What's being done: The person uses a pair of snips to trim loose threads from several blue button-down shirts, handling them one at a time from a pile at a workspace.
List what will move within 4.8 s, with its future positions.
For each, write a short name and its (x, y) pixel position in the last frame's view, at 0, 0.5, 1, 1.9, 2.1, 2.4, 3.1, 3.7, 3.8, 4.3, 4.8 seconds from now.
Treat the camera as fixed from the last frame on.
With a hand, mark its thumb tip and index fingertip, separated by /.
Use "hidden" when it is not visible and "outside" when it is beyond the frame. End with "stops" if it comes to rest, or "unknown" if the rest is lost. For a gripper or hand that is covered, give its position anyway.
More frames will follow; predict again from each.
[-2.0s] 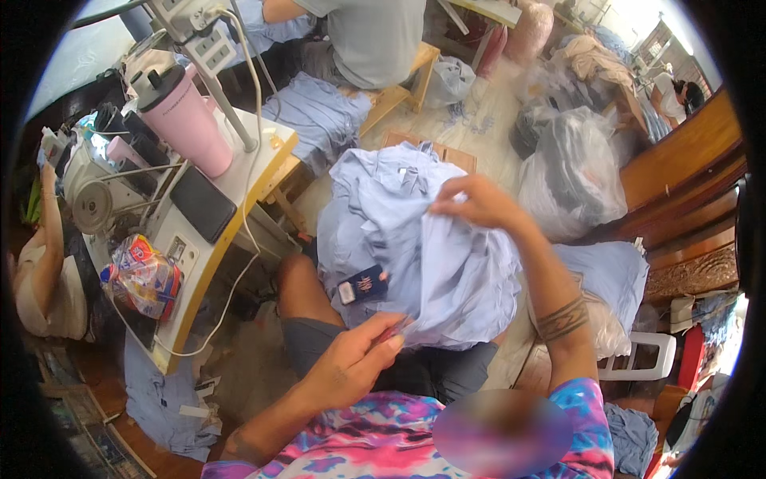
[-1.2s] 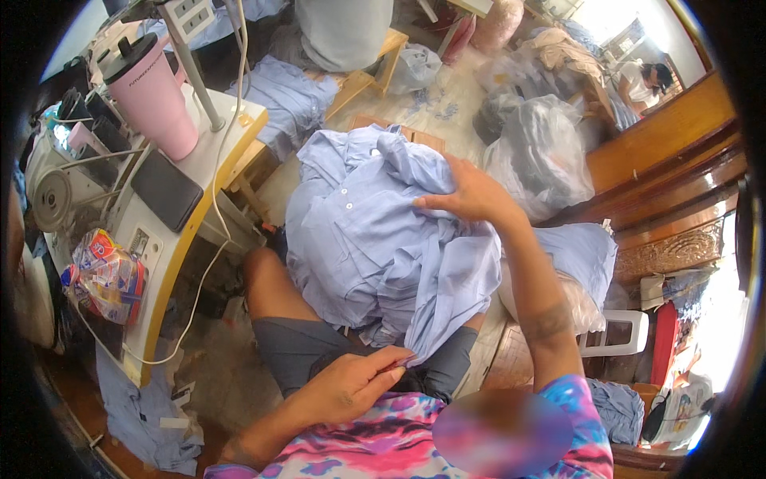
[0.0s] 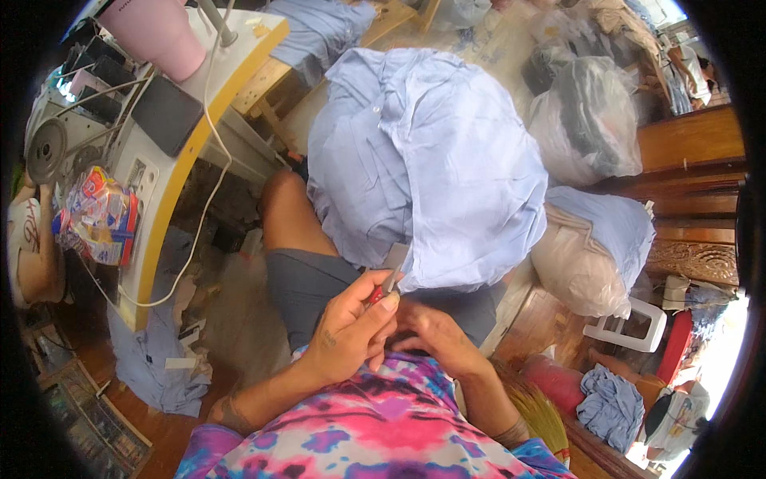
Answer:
red-handled thread snips: (384, 287) (395, 307) (393, 301) (374, 292) (375, 290) (379, 286) (380, 276) (387, 267) (392, 268) (398, 270) (384, 289)
light blue button-down shirt: (437, 180) (438, 180) (426, 176) (414, 178) (415, 178) (412, 179) (418, 176) (418, 183) (419, 183) (419, 172) (418, 175)
left hand: (391, 299)/(406, 283) (405, 317)/(412, 289) (400, 313)/(396, 299) (380, 300)/(380, 297) (384, 296)/(382, 291) (388, 293)/(387, 289) (384, 282)/(389, 283) (394, 273)/(402, 271) (396, 273)/(407, 271) (390, 289)/(391, 254) (389, 301)/(395, 296)
right hand: (416, 311)/(387, 307) (435, 277)/(394, 265) (422, 276)/(404, 272) (400, 282)/(404, 269) (402, 287)/(404, 275) (405, 287)/(403, 268) (423, 272)/(416, 273) (417, 288)/(412, 273) (421, 289)/(415, 272) (434, 244)/(414, 244) (434, 253)/(418, 250)

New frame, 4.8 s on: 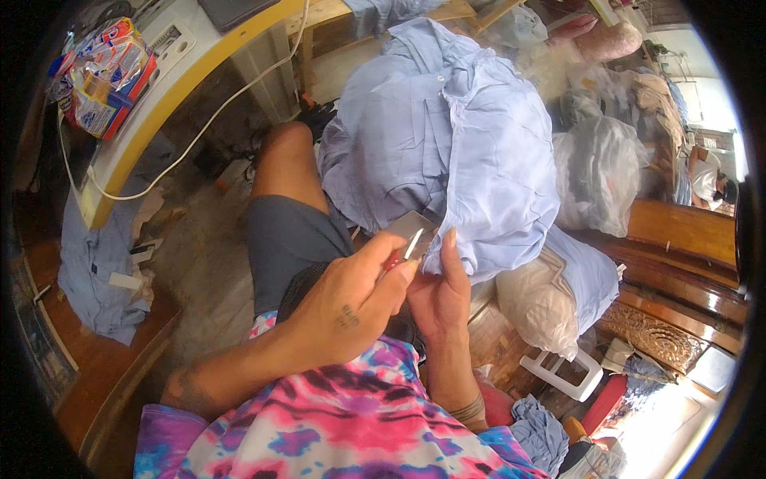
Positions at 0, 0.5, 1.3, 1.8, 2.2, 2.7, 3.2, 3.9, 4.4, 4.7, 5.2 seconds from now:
red-handled thread snips: (403, 253) (410, 245) (415, 230) (416, 190) (408, 142) (414, 125) (440, 101) (412, 231) (413, 237) (408, 225) (412, 215)
light blue button-down shirt: (462, 156) (462, 158) (461, 165) (460, 171) (457, 168) (464, 170) (485, 148) (499, 167) (487, 162) (470, 150) (462, 144)
left hand: (408, 267)/(409, 264) (420, 253)/(415, 260) (424, 236)/(424, 240) (422, 193)/(429, 202) (415, 146)/(422, 156) (422, 136)/(426, 145) (445, 112)/(450, 116) (420, 245)/(418, 228) (420, 250)/(422, 236) (417, 233)/(422, 228) (414, 220)/(423, 223)
right hand: (451, 235)/(434, 227) (448, 239)/(436, 228) (439, 244)/(451, 229) (448, 263)/(449, 252) (453, 279)/(455, 268) (414, 330)/(407, 315) (509, 59)/(496, 45) (472, 264)/(441, 264) (443, 227)/(437, 217) stops

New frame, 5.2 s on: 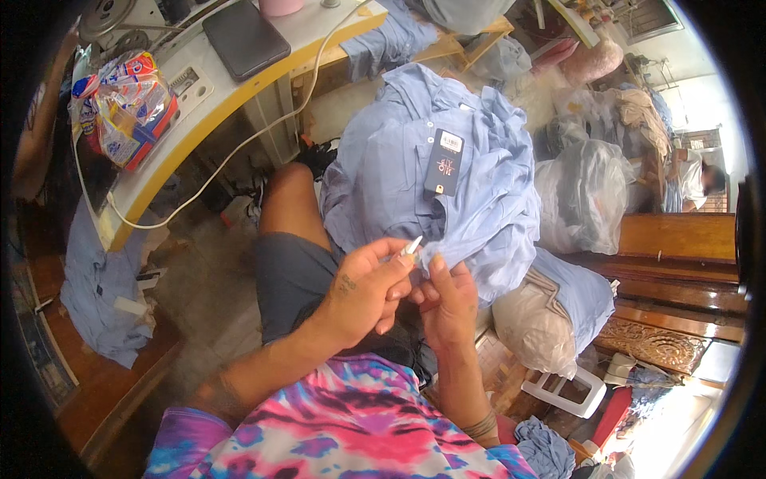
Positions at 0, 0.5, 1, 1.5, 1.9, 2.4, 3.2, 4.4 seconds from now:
red-handled thread snips: (407, 250) (405, 258) (440, 211) (423, 302) (437, 197) (424, 223) (400, 268) (425, 256)
light blue button-down shirt: (449, 186) (445, 186) (454, 179) (462, 186) (476, 191) (498, 207) (463, 199) (479, 209)
left hand: (409, 254)/(417, 257) (418, 265)/(424, 261) (446, 236)/(452, 191) (437, 317)/(427, 271) (454, 221)/(448, 207) (572, 157)/(579, 147) (416, 275)/(413, 266) (438, 271)/(430, 280)
right hand: (437, 257)/(434, 254) (454, 249)/(438, 254) (534, 234)/(521, 238) (543, 215)/(529, 227) (562, 234)/(549, 248) (512, 269)/(507, 259) (494, 291)/(488, 294) (509, 255)/(502, 283)

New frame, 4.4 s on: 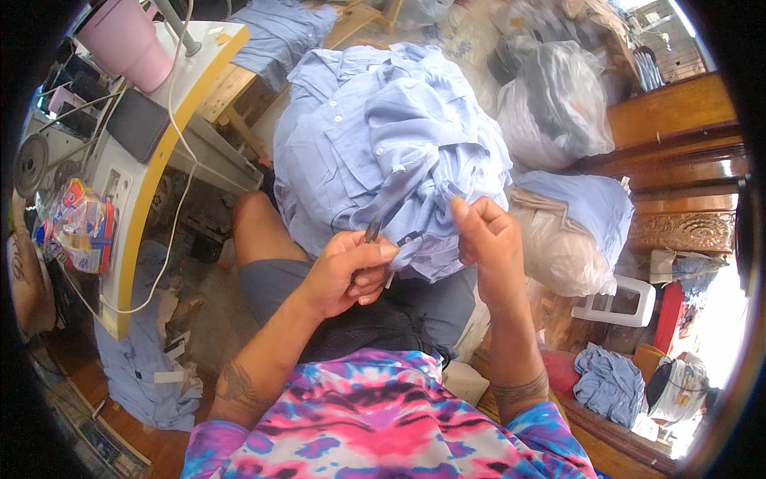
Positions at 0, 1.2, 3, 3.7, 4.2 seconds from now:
red-handled thread snips: (369, 237) (401, 242) (385, 221) (331, 154) (338, 181)
light blue button-down shirt: (405, 165) (424, 162) (433, 158) (410, 168) (394, 169)
left hand: (388, 247)/(384, 260) (405, 255)/(400, 243) (396, 228)/(385, 223) (337, 165)/(334, 175) (349, 188)/(355, 188)
right hand: (458, 201)/(468, 234) (406, 257)/(415, 234) (399, 249)/(405, 231) (381, 262)/(379, 256) (397, 278)/(398, 268)

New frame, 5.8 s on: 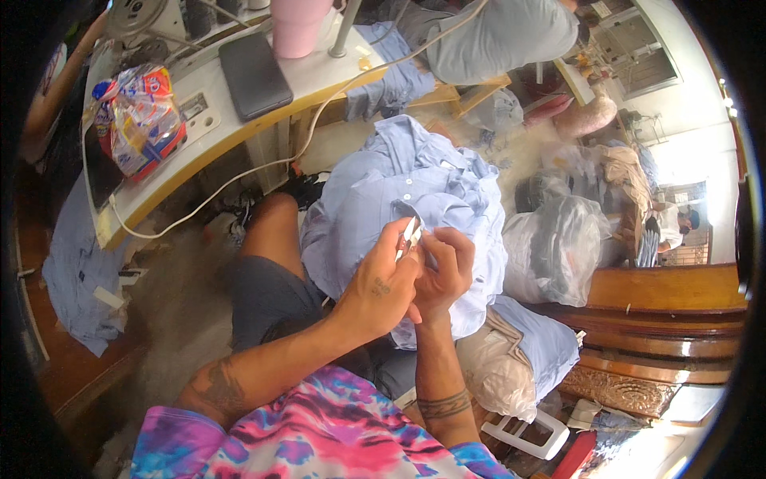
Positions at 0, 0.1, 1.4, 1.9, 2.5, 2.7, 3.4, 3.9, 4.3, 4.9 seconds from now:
red-handled thread snips: (407, 238) (383, 246) (405, 286) (376, 275) (373, 281) (373, 280) (367, 259) (370, 263) stops
light blue button-down shirt: (425, 216) (413, 222) (449, 253) (426, 243) (398, 231) (396, 232) (397, 239) (399, 233) stops
left hand: (415, 255)/(418, 231) (396, 260)/(398, 236) (411, 299)/(422, 279) (379, 283)/(388, 279) (374, 282)/(382, 282) (375, 282)/(382, 281) (373, 263)/(378, 262) (377, 270)/(382, 267) stops
right hand: (416, 243)/(427, 237) (398, 252)/(405, 244) (443, 297)/(462, 291) (395, 284)/(405, 268) (398, 281)/(399, 270) (396, 283)/(395, 274) (387, 295)/(392, 299) (400, 291)/(408, 289) (395, 273)/(399, 262) (394, 276)/(397, 266)

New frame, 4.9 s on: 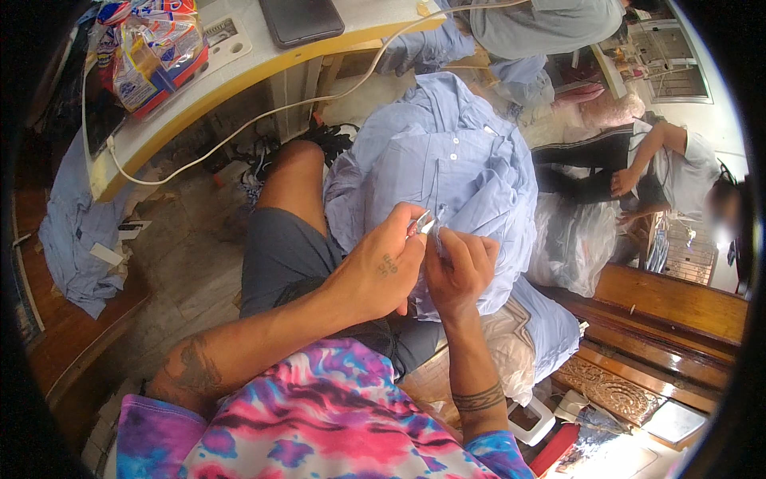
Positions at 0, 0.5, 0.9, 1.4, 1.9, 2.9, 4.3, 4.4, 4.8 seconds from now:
red-handled thread snips: (420, 225) (415, 223) (419, 207) (435, 204) (444, 210) (417, 247) (497, 249) (499, 250) (492, 254)
light blue button-down shirt: (448, 194) (450, 198) (457, 199) (464, 205) (477, 208) (467, 203) (536, 239) stops
left hand: (420, 238)/(424, 228) (416, 231)/(414, 210) (424, 217)/(422, 217) (442, 209)/(440, 213) (470, 233)/(463, 218) (436, 259)/(429, 252) (504, 275)/(508, 268) stops
right hand: (433, 242)/(440, 231) (436, 249)/(432, 233) (426, 247)/(424, 234) (448, 250)/(451, 250) (482, 269)/(495, 262) (436, 253)/(450, 258) (512, 288)/(512, 280) (517, 289)/(513, 282) (514, 286)/(506, 275)

